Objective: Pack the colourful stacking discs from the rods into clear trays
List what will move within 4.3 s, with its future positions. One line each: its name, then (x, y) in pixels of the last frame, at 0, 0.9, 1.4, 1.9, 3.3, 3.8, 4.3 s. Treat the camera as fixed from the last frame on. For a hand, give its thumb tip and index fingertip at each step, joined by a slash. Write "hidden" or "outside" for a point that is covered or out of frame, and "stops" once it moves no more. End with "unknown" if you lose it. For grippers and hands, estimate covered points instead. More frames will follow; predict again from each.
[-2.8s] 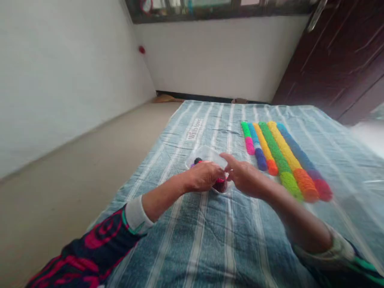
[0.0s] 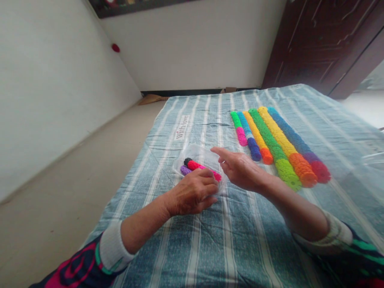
right hand: (225, 164)/(212, 151) (212, 173)/(211, 173) (212, 173)/(210, 172) (211, 173)/(211, 172) (210, 173)/(206, 170) (208, 173)/(206, 169) (210, 175)/(204, 168)

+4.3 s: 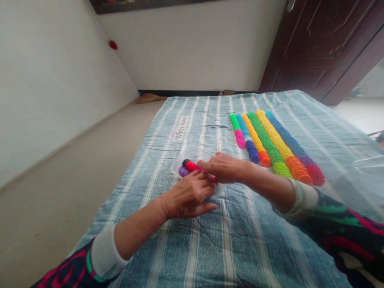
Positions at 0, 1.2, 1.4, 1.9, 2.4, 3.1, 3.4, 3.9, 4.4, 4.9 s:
small stack of pink discs: (241, 144) (241, 144) (241, 144) (241, 144) (240, 142) (239, 142) (240, 142) (239, 138) stops
left hand: (216, 207)/(215, 196) (215, 204)/(215, 194) (215, 203)/(215, 193) (214, 201)/(215, 194) stops
right hand: (210, 177)/(203, 169) (212, 173)/(211, 176) (213, 169)/(211, 171) (244, 136)/(238, 135) (242, 142)/(242, 139) (242, 142)/(238, 141) (241, 143)/(238, 141) (244, 138)/(238, 137) stops

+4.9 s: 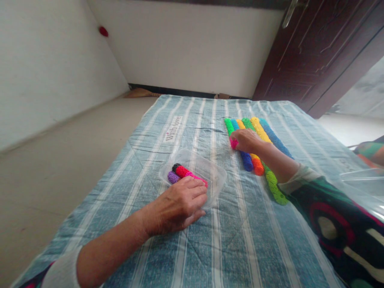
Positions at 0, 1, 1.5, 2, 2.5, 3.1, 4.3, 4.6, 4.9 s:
small stack of pink discs: (234, 143) (212, 182) (210, 187) (209, 189) (209, 192) stops
right hand: (237, 144)/(235, 143) (214, 180)/(211, 187) (212, 183)/(208, 189) (210, 183)/(211, 189) (210, 184)/(204, 184) (202, 185)/(193, 175) (204, 184)/(195, 182) stops

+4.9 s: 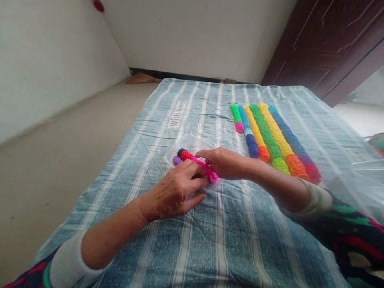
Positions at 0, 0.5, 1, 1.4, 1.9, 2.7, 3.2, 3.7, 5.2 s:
left hand: (204, 195)/(206, 189) (206, 194)/(211, 186) (209, 195)/(216, 189) (208, 197)/(217, 190) (206, 193)/(218, 187) (206, 200)/(214, 184) (209, 199)/(216, 193) (207, 196)/(214, 188) (191, 160)/(192, 162)
right hand: (205, 169)/(199, 166) (206, 171)/(201, 170) (206, 170)/(204, 173) (209, 169)/(207, 173) (208, 169)/(207, 173) (208, 173)/(207, 175) (206, 173)/(202, 172) (209, 174)/(203, 173) (210, 169)/(197, 158)

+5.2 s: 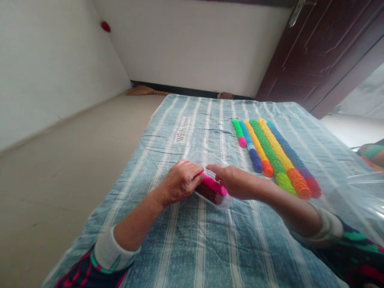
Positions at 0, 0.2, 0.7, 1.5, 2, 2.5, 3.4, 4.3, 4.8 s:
right hand: (221, 184)/(207, 173) (219, 186)/(208, 175) (219, 187)/(212, 180) (238, 156)/(231, 152) (238, 162)/(232, 160) (238, 161)/(233, 161) (239, 161)/(235, 161) (240, 158)/(235, 158) (243, 157)/(238, 159)

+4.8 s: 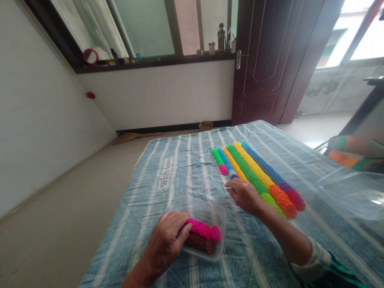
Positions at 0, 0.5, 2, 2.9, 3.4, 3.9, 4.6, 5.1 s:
left hand: (189, 224)/(193, 222) (189, 225)/(192, 220) (215, 286)/(215, 261) (207, 231)/(208, 235) (209, 234)/(211, 229) (209, 237)/(215, 221) (207, 242)/(214, 230) (214, 244)/(217, 231)
right hand: (229, 189)/(226, 191) (230, 189)/(228, 192) (222, 212)/(216, 213) (227, 203)/(223, 206) (215, 224)/(218, 228) unknown

